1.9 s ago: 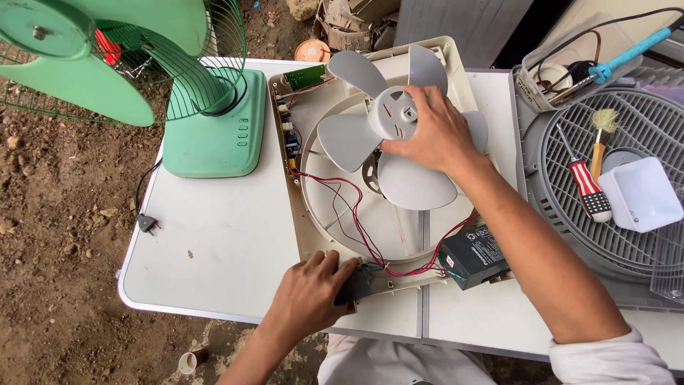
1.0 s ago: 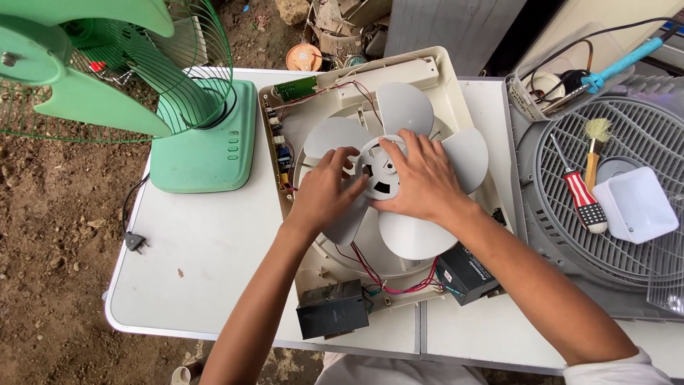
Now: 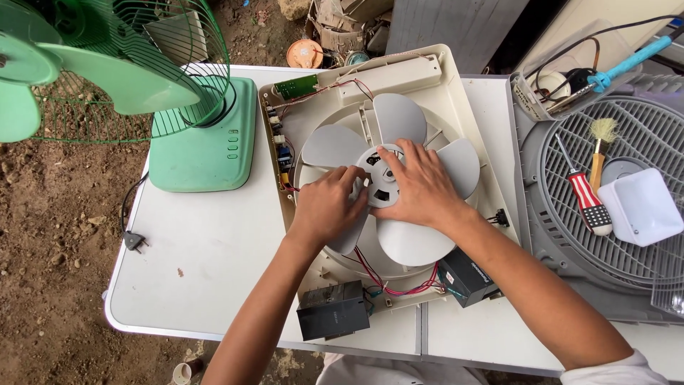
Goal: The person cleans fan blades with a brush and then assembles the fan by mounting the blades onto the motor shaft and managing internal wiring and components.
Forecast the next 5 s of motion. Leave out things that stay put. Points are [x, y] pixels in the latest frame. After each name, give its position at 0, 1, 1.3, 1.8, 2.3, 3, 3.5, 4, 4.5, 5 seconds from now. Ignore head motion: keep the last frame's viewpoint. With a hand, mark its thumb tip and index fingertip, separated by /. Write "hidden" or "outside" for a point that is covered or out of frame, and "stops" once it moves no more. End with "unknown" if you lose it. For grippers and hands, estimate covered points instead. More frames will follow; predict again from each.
grey five-blade fan propeller: [387, 176] [376, 182] [374, 181] [371, 182] stops
small metal nut: hidden [474, 162] [467, 161] [429, 168] [364, 178] [370, 181] stops
left hand: [366, 192]/[362, 178] [378, 183]/[375, 171] [373, 182]/[365, 173] [369, 184]/[363, 172] [354, 161]/[383, 163] [362, 188]/[360, 173] [363, 186]/[363, 175] [360, 189]/[363, 174] [342, 181]/[367, 171] [359, 181]/[368, 149]
right hand: [369, 216]/[380, 151] [488, 185]/[475, 173] [475, 171]/[463, 152] [474, 163]/[471, 164] [370, 177]/[358, 172] [376, 179]/[366, 175] [377, 183]/[367, 177] [373, 181]/[367, 178] [391, 173]/[384, 167] [372, 176]/[377, 179]

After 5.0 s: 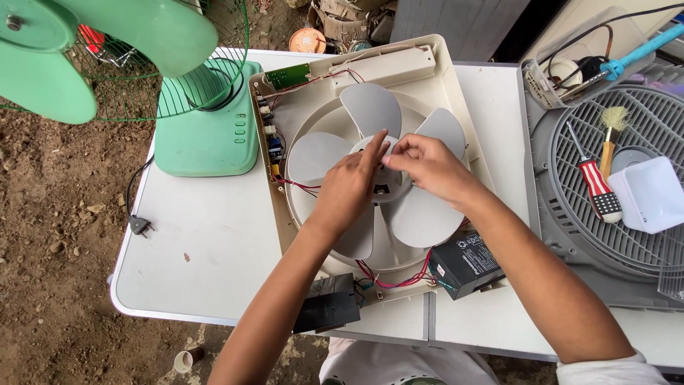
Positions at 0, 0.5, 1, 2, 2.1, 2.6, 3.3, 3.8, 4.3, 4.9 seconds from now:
left hand: [372, 164]/[382, 132] [372, 170]/[385, 124] [377, 174]/[384, 158] [376, 175]/[377, 159] [377, 175]/[377, 161] [374, 173]/[371, 154] [370, 172]/[372, 162] stops
right hand: [386, 160]/[390, 163] [390, 164]/[384, 155] [386, 164]/[388, 165] [393, 162]/[385, 154] [391, 164]/[380, 158] [387, 164]/[377, 161] [419, 164]/[411, 175] [420, 176]/[392, 166] [386, 161]/[384, 164] [376, 171]/[386, 165]

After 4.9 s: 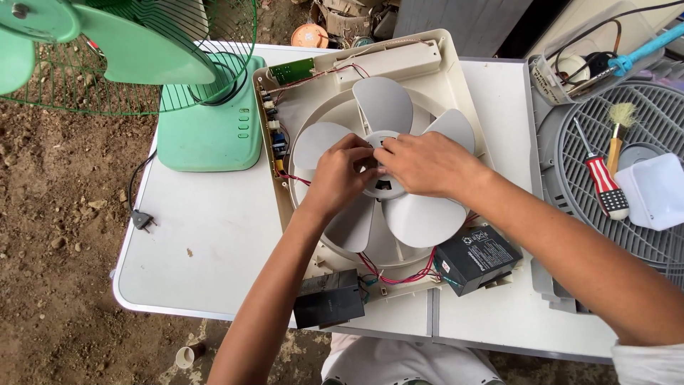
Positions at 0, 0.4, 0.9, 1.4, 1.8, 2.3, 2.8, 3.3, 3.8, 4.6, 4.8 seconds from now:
right hand: [381, 166]/[391, 160] [385, 167]/[393, 153] [375, 161]/[391, 154] [381, 160]/[399, 155] [382, 164]/[395, 151] [400, 169]/[404, 152] [384, 156]/[395, 160] [390, 157]/[398, 159] [390, 158]/[395, 151] stops

